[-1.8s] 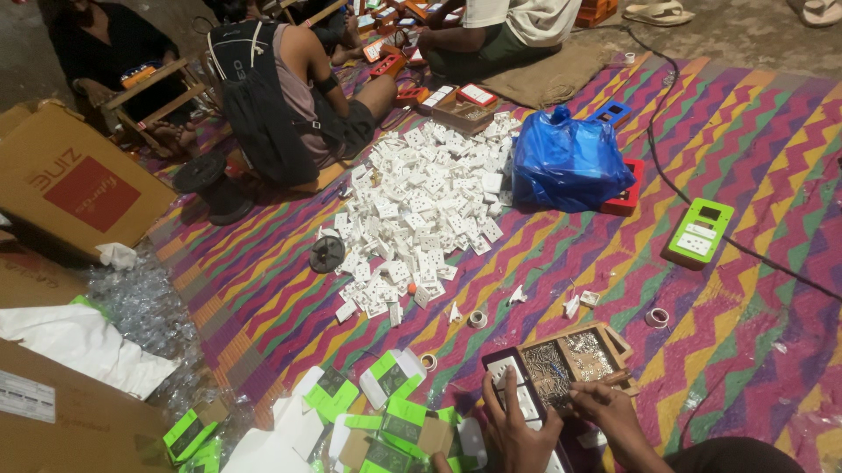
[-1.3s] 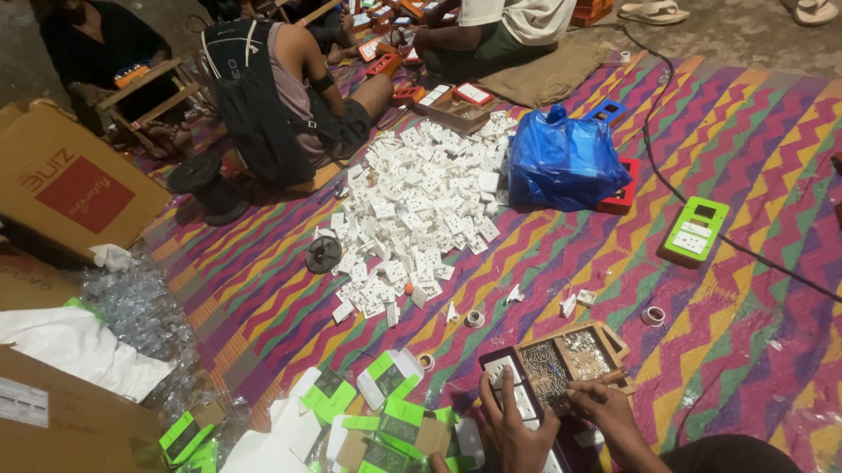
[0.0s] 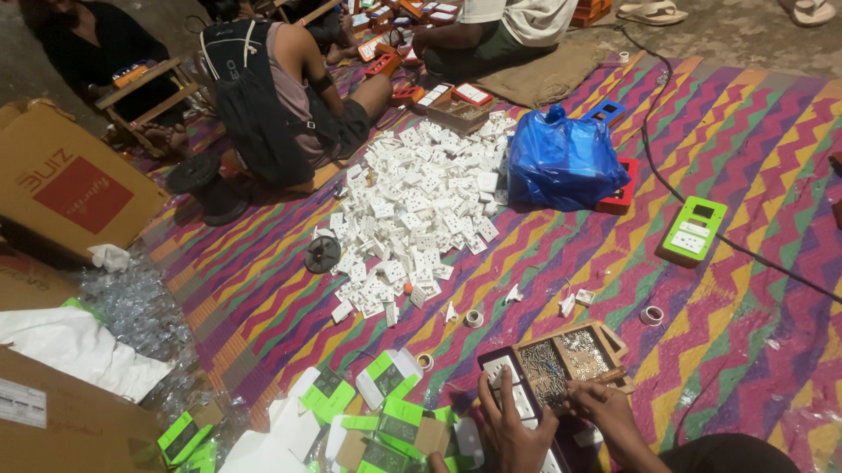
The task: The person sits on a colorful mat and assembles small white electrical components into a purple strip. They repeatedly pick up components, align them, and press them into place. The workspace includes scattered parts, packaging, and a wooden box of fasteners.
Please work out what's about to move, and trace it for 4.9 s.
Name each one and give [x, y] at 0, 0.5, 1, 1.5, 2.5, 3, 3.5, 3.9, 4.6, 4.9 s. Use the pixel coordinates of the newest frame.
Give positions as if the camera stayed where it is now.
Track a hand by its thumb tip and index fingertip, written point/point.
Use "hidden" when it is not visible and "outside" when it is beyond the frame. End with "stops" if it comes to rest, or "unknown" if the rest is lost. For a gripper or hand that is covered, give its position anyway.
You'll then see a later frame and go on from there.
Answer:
purple socket strip panel: [520, 410] [519, 409] [519, 411] [521, 411] [525, 418] [521, 421] [525, 430] [524, 435] [526, 440] [526, 442]
left hand: [548, 413]/[502, 368] [547, 414]/[502, 366] [546, 416]/[503, 370] [548, 416]/[505, 370] [553, 420]/[482, 384] [541, 417]/[493, 366] [523, 418]/[520, 392] [512, 408]/[510, 395] stops

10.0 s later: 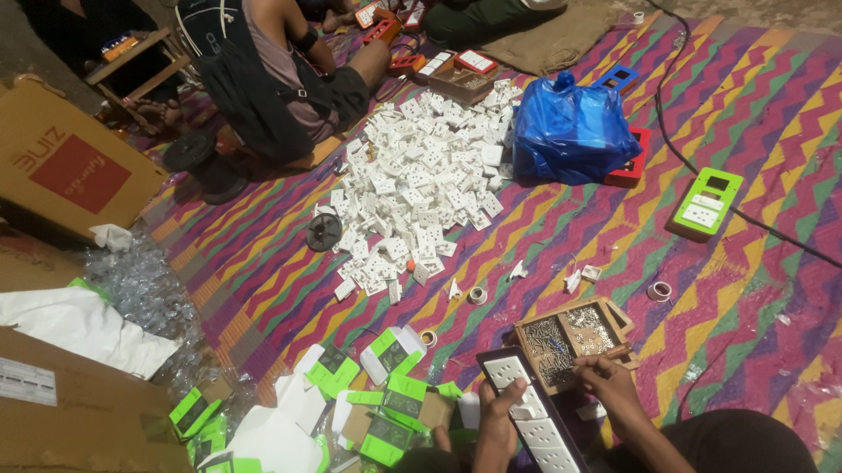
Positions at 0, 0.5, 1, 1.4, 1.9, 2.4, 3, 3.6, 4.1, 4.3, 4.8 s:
purple socket strip panel: [534, 420] [533, 422] [532, 419] [532, 419] [533, 419] [533, 418] [534, 419] [539, 426] [547, 431] [551, 437] [557, 435]
left hand: [521, 385]/[517, 370] [521, 383]/[517, 369] [519, 383]/[514, 372] [519, 383]/[515, 371] [520, 382]/[518, 373] [521, 382]/[516, 373] [519, 382]/[516, 373] [525, 379]/[522, 369] [531, 376]/[525, 367] [536, 378]/[529, 370] [546, 384]/[543, 375]
right hand: [576, 369]/[573, 363] [576, 368]/[572, 364] [574, 368]/[570, 363] [574, 368]/[570, 363] [574, 369]/[570, 364] [573, 369]/[570, 363] [573, 368]/[571, 363] [577, 371]/[574, 363] [583, 371]/[580, 365] [595, 369]/[592, 366] [572, 387]/[571, 383]

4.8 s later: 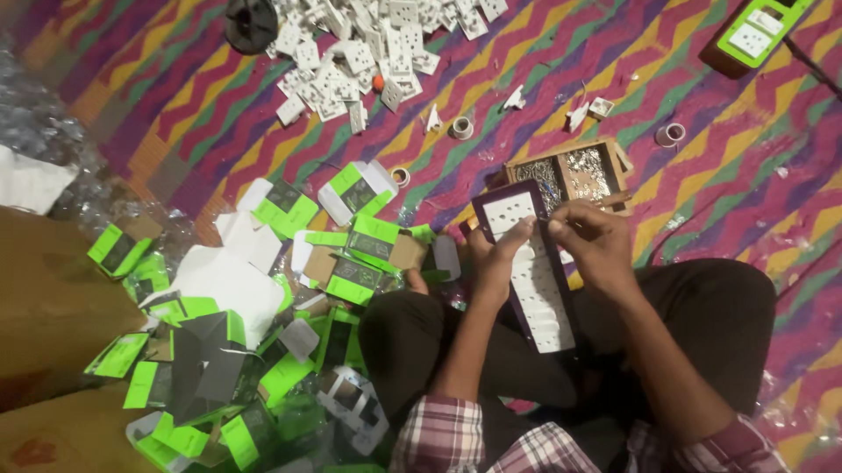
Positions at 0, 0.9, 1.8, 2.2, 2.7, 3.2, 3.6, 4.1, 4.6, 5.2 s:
purple socket strip panel: [530, 271] [529, 266] [524, 266] [526, 268] [519, 277] [519, 290] [538, 308] [541, 318] [533, 321] [526, 280]
left hand: [529, 223]/[524, 213] [524, 211]/[521, 199] [516, 213]/[506, 199] [521, 216]/[514, 201] [492, 217]/[485, 208] [485, 219]/[495, 207] [507, 227]/[524, 217] [510, 245]/[525, 239] [498, 242]/[517, 239] [500, 232]/[512, 236]
right hand: [554, 225]/[553, 222] [531, 203]/[529, 195] [521, 203]/[517, 199] [523, 200]/[522, 203] [523, 239]/[514, 213] [568, 174]/[565, 167] [570, 170]/[575, 168] [536, 233]/[530, 230] [528, 242]/[524, 237] [525, 235]/[521, 227]

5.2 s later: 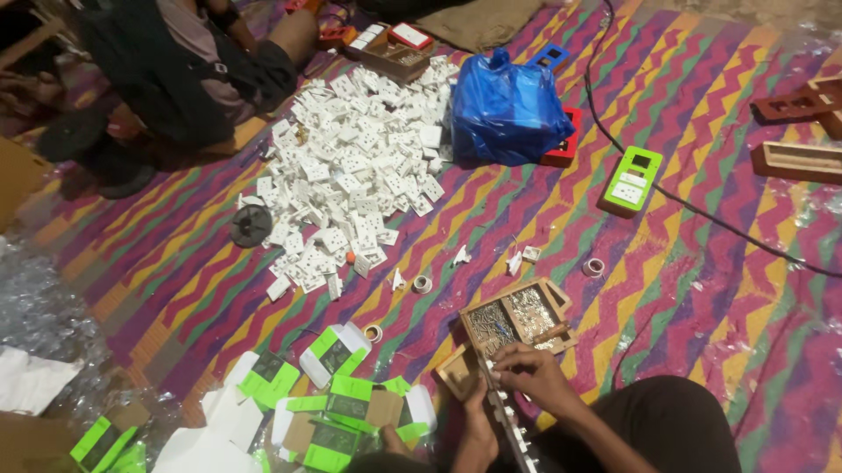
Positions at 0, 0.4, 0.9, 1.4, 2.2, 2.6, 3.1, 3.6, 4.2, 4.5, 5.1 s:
purple socket strip panel: [512, 427] [512, 419] [509, 429] [505, 420] [509, 433] [513, 449] [520, 468] outside outside stops
left hand: [479, 378]/[493, 380] [486, 378]/[503, 383] [482, 375]/[500, 378] [479, 373]/[496, 379] [483, 378]/[501, 379] [479, 381]/[495, 386] [481, 387]/[499, 391] [482, 398]/[501, 401] [494, 402]/[511, 411] stops
right hand: [498, 379]/[493, 372] [504, 380]/[501, 376] [500, 380]/[495, 374] [500, 375]/[492, 368] [502, 376]/[500, 366] [501, 383]/[494, 372] [502, 387]/[496, 377] [505, 395]/[500, 384] [511, 386]/[508, 382] stops

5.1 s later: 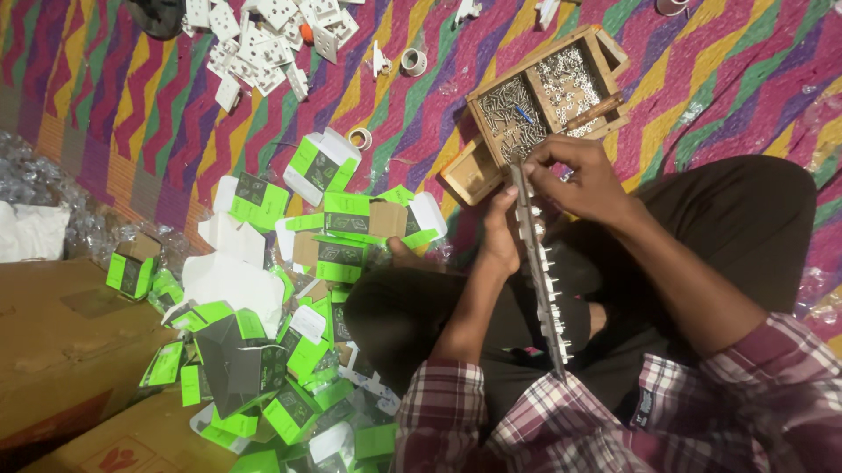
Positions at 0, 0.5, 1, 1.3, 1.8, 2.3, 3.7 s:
purple socket strip panel: [541, 269] [540, 271] [537, 269] [531, 270] [534, 269] [539, 260] [487, 130]
wooden box of screws: [545, 100] [545, 100] [545, 100] [545, 100] [545, 100] [545, 97] [814, 150]
left hand: [509, 188]/[527, 188] [508, 189]/[527, 188] [500, 188]/[524, 184] [496, 189]/[519, 191] [494, 187]/[519, 185] [535, 186]/[533, 175] [552, 122]/[539, 20]
right hand: [531, 174]/[528, 168] [530, 175]/[527, 167] [522, 177]/[521, 167] [519, 182]/[518, 169] [517, 178]/[517, 165] [586, 58]/[606, 42] outside/[841, 176]

